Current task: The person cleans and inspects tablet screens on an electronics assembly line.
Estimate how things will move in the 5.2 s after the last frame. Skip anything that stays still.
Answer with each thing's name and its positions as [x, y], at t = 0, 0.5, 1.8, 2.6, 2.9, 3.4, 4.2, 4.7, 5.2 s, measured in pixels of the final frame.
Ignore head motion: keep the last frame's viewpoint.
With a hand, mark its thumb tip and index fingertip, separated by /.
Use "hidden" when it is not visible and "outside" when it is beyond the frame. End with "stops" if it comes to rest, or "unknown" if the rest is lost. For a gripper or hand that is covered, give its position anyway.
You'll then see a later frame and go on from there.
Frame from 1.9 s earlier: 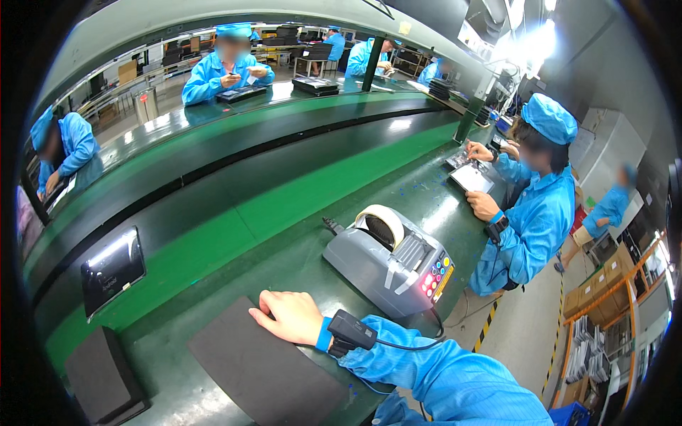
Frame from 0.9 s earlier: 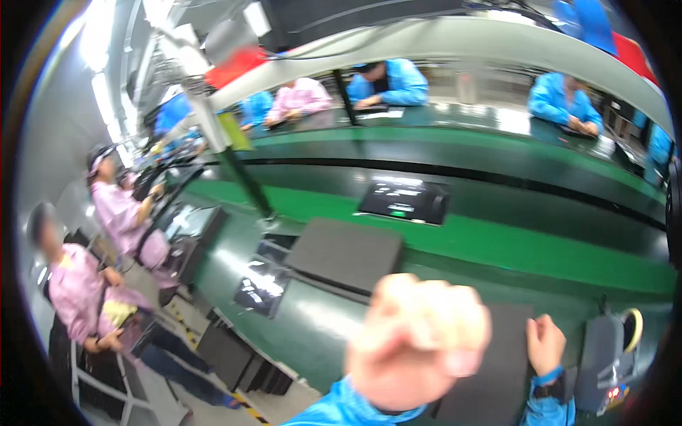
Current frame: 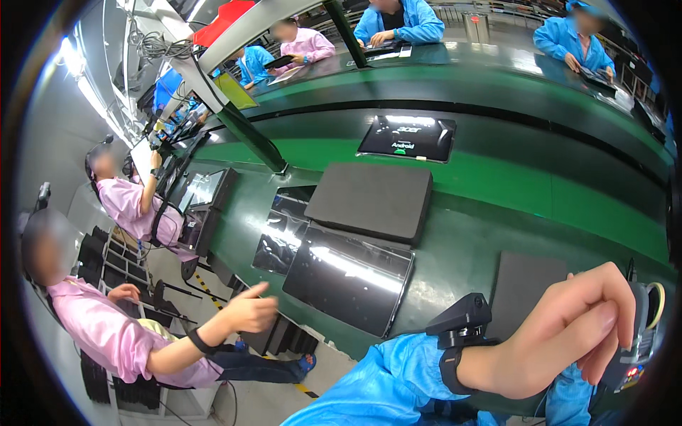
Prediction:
black Acer tablet: [347, 279] [347, 279] [375, 286] [526, 308] [532, 318] [535, 320] [548, 332] [547, 332] [552, 336]
left hand: [612, 306]/[615, 330] [277, 277]/[278, 277] [312, 303]/[318, 288] [517, 244]/[506, 235] [555, 239]/[548, 227] [571, 248]/[563, 242] [593, 262]/[576, 259] [594, 262]/[575, 258] [586, 245]/[577, 234]
right hand: [619, 322]/[599, 334] [576, 274]/[575, 289] [584, 279]/[584, 289] [602, 277]/[591, 289] [600, 290]/[592, 300] [602, 405]/[595, 406] [599, 282]/[586, 293] [588, 317]/[577, 335] [574, 357]/[562, 366]

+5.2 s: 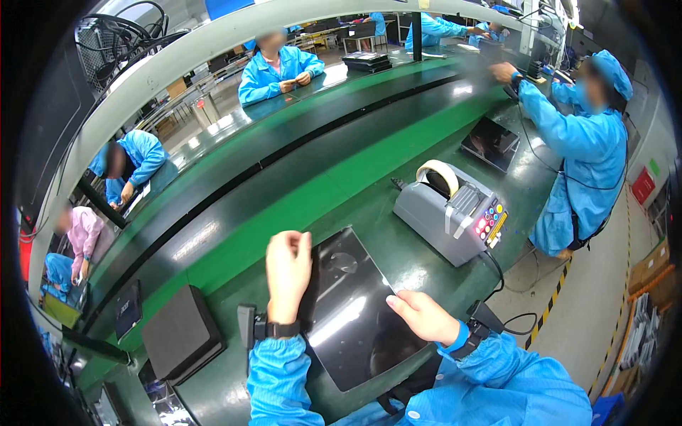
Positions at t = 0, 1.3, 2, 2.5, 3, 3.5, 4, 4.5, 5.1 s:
black Acer tablet: [357, 309] [355, 294] [355, 296] [362, 295] [358, 296] [358, 293] [343, 267] [310, 270] [334, 300]
small piece of tape: hidden [408, 246] [386, 240] [385, 239] [384, 237] [383, 236] [389, 215] [396, 273] [404, 321]
left hand: [307, 238]/[297, 239] [315, 286]/[320, 278] [318, 285]/[322, 276] [320, 283]/[322, 276] [312, 286]/[315, 277] [316, 286]/[317, 274] [240, 290]/[293, 266] [241, 290]/[217, 268] [257, 301]/[237, 277]
right hand: [390, 300]/[399, 310] [415, 243]/[417, 250] [383, 239]/[393, 243] [380, 240]/[393, 243] [363, 235]/[379, 242] [385, 228]/[369, 247] [379, 239]/[368, 248] [369, 293]/[356, 280] [505, 245]/[497, 246]

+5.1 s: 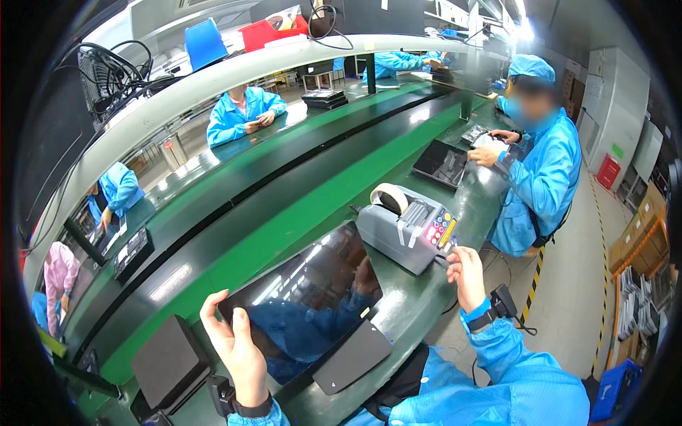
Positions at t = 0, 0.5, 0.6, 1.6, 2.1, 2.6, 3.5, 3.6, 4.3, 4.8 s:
black Acer tablet: [304, 301] [316, 316] [310, 322] [300, 339] [266, 294] [238, 234] [197, 261] stops
dark gray foam pad: [354, 359] [354, 359] [354, 359] [354, 359] [354, 359] [354, 359] [317, 340] [316, 344] [280, 371] [135, 375]
small piece of tape: [365, 313] [357, 330] [347, 336] hidden hidden [281, 226] [219, 257] stops
small piece of tape: [441, 261] [458, 229] [390, 265] [274, 294] [219, 276] hidden hidden hidden hidden hidden
left hand: [239, 312]/[221, 292] [268, 317]/[249, 299] [268, 321]/[249, 303] [268, 320]/[248, 302] [203, 306]/[190, 292] [194, 238]/[190, 235] [286, 357]/[283, 359] [293, 352]/[281, 356] [280, 386]/[273, 382] [143, 396]/[149, 384]
right hand: [460, 249]/[453, 251] [462, 230]/[460, 232] [402, 259]/[405, 251] [296, 295]/[289, 286] [329, 284]/[323, 272] [355, 283]/[353, 283] [334, 314]/[327, 295] [333, 318]/[324, 295] [304, 348]/[305, 331] [309, 289]/[305, 295]

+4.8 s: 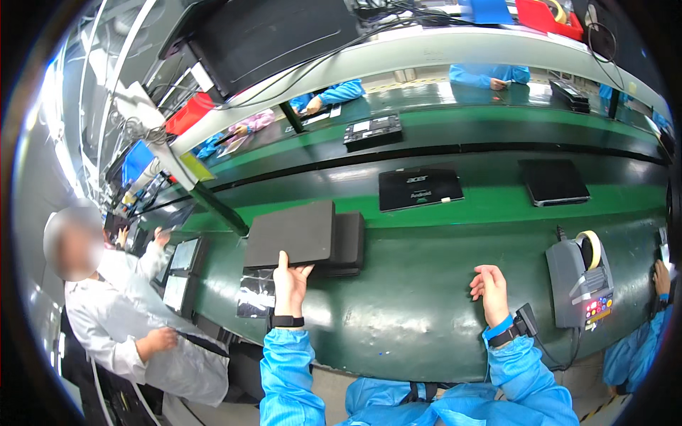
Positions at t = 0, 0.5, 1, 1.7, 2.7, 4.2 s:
dark gray foam pad: [290, 235] [312, 235] stops
black glossy tablet: [554, 181] [554, 181] [554, 181] [534, 183] [473, 319] [463, 306]
left hand: [281, 251]/[294, 246] [299, 250]/[314, 265] [484, 204]/[488, 206] [509, 180]/[504, 187] [431, 318]/[422, 328] [423, 313]/[426, 312]
right hand: [486, 267]/[479, 269] [483, 272]/[477, 276] [471, 278]/[466, 279] [473, 274]/[467, 273] [491, 300]/[501, 306] [488, 305]/[486, 314]

